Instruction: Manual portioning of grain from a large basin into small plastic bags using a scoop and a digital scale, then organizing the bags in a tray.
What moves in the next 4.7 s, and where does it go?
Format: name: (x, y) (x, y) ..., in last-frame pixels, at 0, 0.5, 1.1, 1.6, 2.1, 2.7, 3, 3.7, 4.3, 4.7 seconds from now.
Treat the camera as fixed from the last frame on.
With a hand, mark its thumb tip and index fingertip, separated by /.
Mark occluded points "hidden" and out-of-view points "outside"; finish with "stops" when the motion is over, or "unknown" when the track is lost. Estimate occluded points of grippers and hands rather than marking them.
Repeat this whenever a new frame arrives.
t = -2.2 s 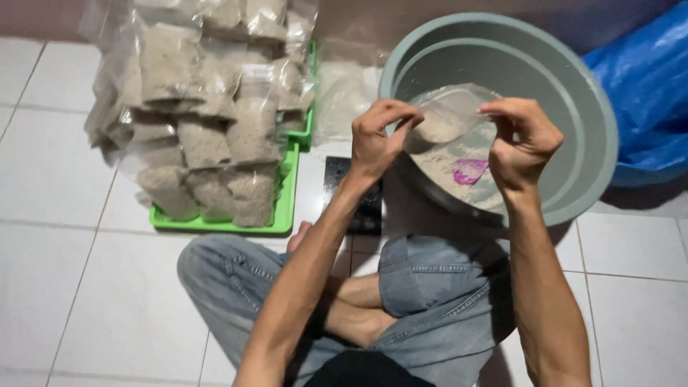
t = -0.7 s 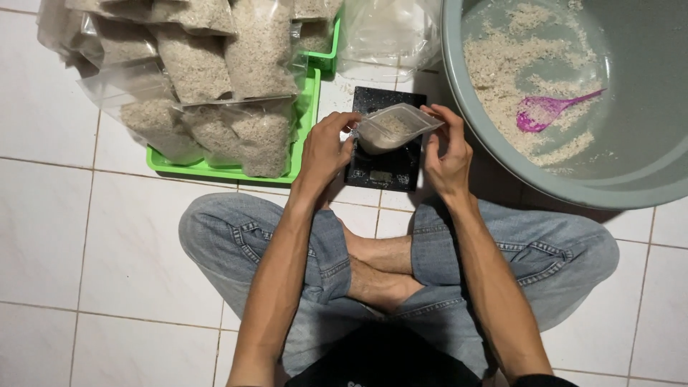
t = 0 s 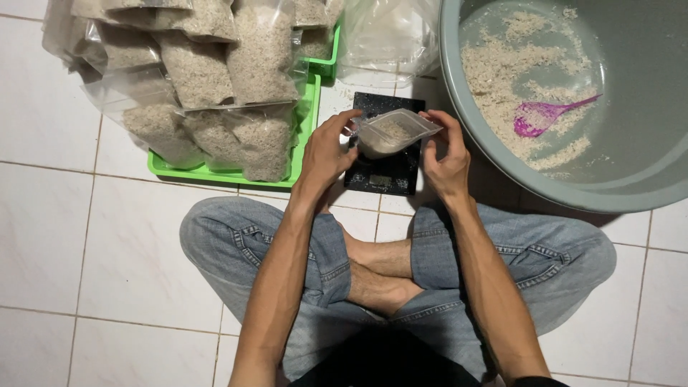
clear zip bag filled with grain: (391, 132) (389, 138) (382, 139) (386, 140) (388, 140) (384, 125) (392, 99) (392, 92) (402, 87) (402, 87)
left hand: (356, 151)/(361, 114) (383, 144)/(378, 120) (375, 128)/(372, 130) (374, 131)/(373, 129) (376, 131)/(374, 129) (371, 105)/(369, 101) (380, 66)/(378, 62) (395, 59)/(391, 58) (389, 54)/(394, 49) (395, 58)/(394, 53)
right hand: (431, 142)/(431, 111) (394, 147)/(405, 121) (392, 133)/(397, 128) (386, 135)/(393, 125) (385, 130)/(392, 128) (396, 109)/(401, 103) (395, 78)/(403, 70) (399, 69)/(409, 63) (405, 66)/(418, 59) (408, 63)/(417, 52)

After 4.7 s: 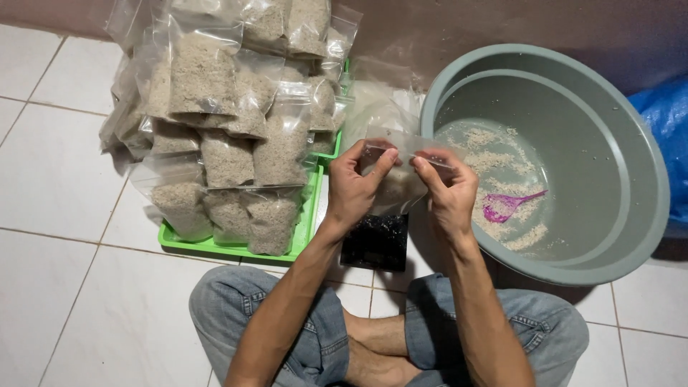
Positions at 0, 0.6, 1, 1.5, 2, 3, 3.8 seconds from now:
clear zip bag filled with grain: (402, 175) (404, 174) (404, 173) (403, 172) (405, 175) (404, 168) outside
left hand: (398, 154)/(397, 151) (396, 153)/(396, 148) (395, 150)/(394, 146) (396, 150)/(395, 148) (403, 156)/(401, 151) (422, 228)/(371, 175) (255, 8)/outside
right hand: (407, 158)/(413, 151) (430, 156)/(432, 155) (445, 155)/(444, 154) (450, 154)/(446, 152) (417, 157)/(420, 162) (401, 211)/(407, 180) (388, 246)/(382, 226)

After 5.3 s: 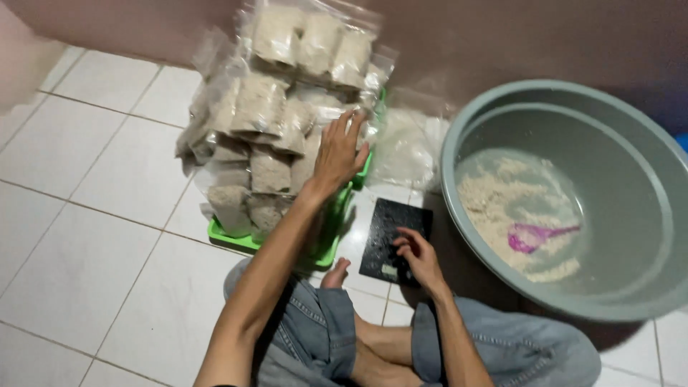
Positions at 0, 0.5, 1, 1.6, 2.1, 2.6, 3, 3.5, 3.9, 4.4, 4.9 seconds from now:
clear plastic zip bag: hidden hidden hidden (419, 155) (413, 165) (399, 231) (404, 241) (410, 244) (412, 240) (410, 237) (412, 243)
left hand: (367, 145)/(365, 114) (388, 241)/(394, 238) (389, 243)/(394, 243) (391, 246)/(395, 246) (391, 238)/(395, 216) (418, 269)/(392, 195) (417, 273)/(399, 199) (420, 280)/(414, 208) (423, 280)/(409, 202) (419, 268)/(409, 200) (415, 259)/(411, 215)
right hand: (405, 252)/(397, 230) (411, 246)/(402, 230) (415, 181)/(410, 164) (417, 176)/(417, 178) (415, 191)/(414, 193) (395, 241)/(401, 229) (408, 229)/(406, 222) (415, 243)/(415, 233) (419, 236)/(412, 226) (428, 233)/(416, 215) (440, 238)/(426, 219)

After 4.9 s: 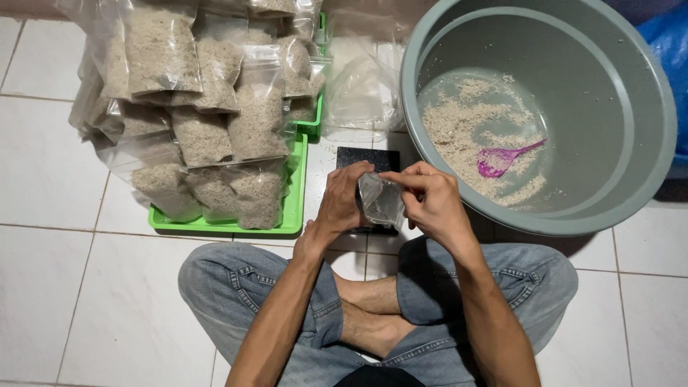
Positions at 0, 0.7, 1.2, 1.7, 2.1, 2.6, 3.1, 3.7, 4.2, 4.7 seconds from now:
clear plastic zip bag: (381, 200) (379, 197) (376, 197) (379, 193) (370, 200) (372, 199) (355, 188) (361, 181) (379, 179) (365, 180)
left hand: (386, 213)/(373, 168) (384, 214)/(370, 156) (379, 203)/(365, 153) (353, 175)/(356, 163) (339, 159)/(349, 170) (347, 165)/(347, 179) (328, 155)/(333, 171) (332, 157)/(336, 172) (348, 165)/(351, 176) (357, 165)/(352, 180)
right hand: (410, 190)/(391, 173) (408, 189)/(387, 168) (408, 190)/(385, 169) (413, 192)/(390, 169) (401, 200)/(378, 183) (387, 199)/(375, 177) (372, 194)/(369, 170) (380, 186)/(384, 168) (393, 179)/(390, 175) (389, 184)/(391, 176)

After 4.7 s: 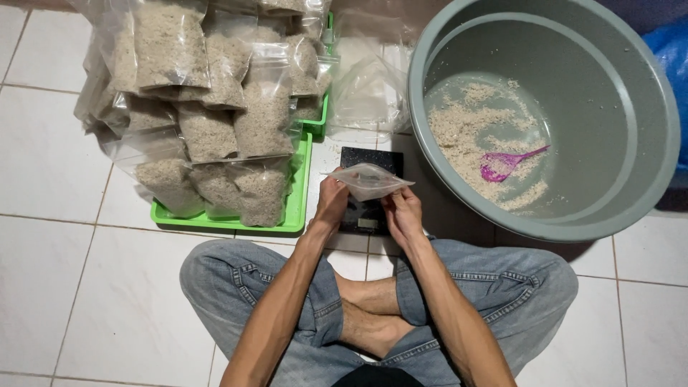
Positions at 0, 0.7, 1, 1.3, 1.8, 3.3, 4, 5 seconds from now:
clear plastic zip bag: (369, 183) (363, 186) (369, 185) (375, 188) (378, 189) (482, 144) (483, 143) (504, 170)
purple plastic scoop: (502, 164) (502, 164) (502, 164) (502, 164) (502, 164) (485, 189) (469, 118) (569, 145)
left hand: (362, 168)/(356, 182) (395, 210)/(340, 148) (388, 203)/(360, 162) (391, 213)/(367, 162) (394, 216)/(369, 158) (506, 144)/(463, 105) (496, 169)/(476, 100) (523, 187)/(499, 121)
right hand: (392, 187)/(394, 180) (381, 192)/(379, 185) (411, 179)/(399, 170) (399, 180)/(390, 165) (369, 229)/(376, 181) (517, 193)/(515, 178) (495, 123)/(493, 120) (628, 156)/(626, 160)

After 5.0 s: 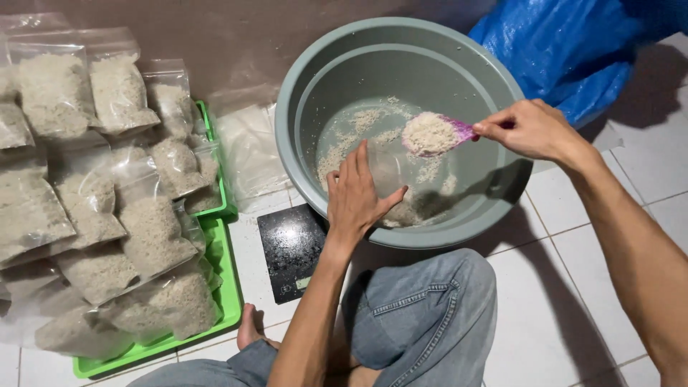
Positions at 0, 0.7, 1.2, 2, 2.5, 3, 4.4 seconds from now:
purple plastic scoop: (437, 133) (397, 153) (442, 155) (423, 130) (390, 157) (420, 123) (398, 148)
left hand: (408, 189)/(361, 141) (396, 184)/(356, 144) (396, 189)/(355, 155) (400, 189)/(355, 150) (394, 188)/(351, 148) (396, 187)/(352, 152) (400, 186)/(355, 147)
right hand: (479, 129)/(483, 129) (426, 150)/(426, 146) (464, 141)/(468, 148) (465, 135)/(458, 139) (420, 152)/(423, 156) (453, 137)/(452, 132) (447, 147)/(436, 148)

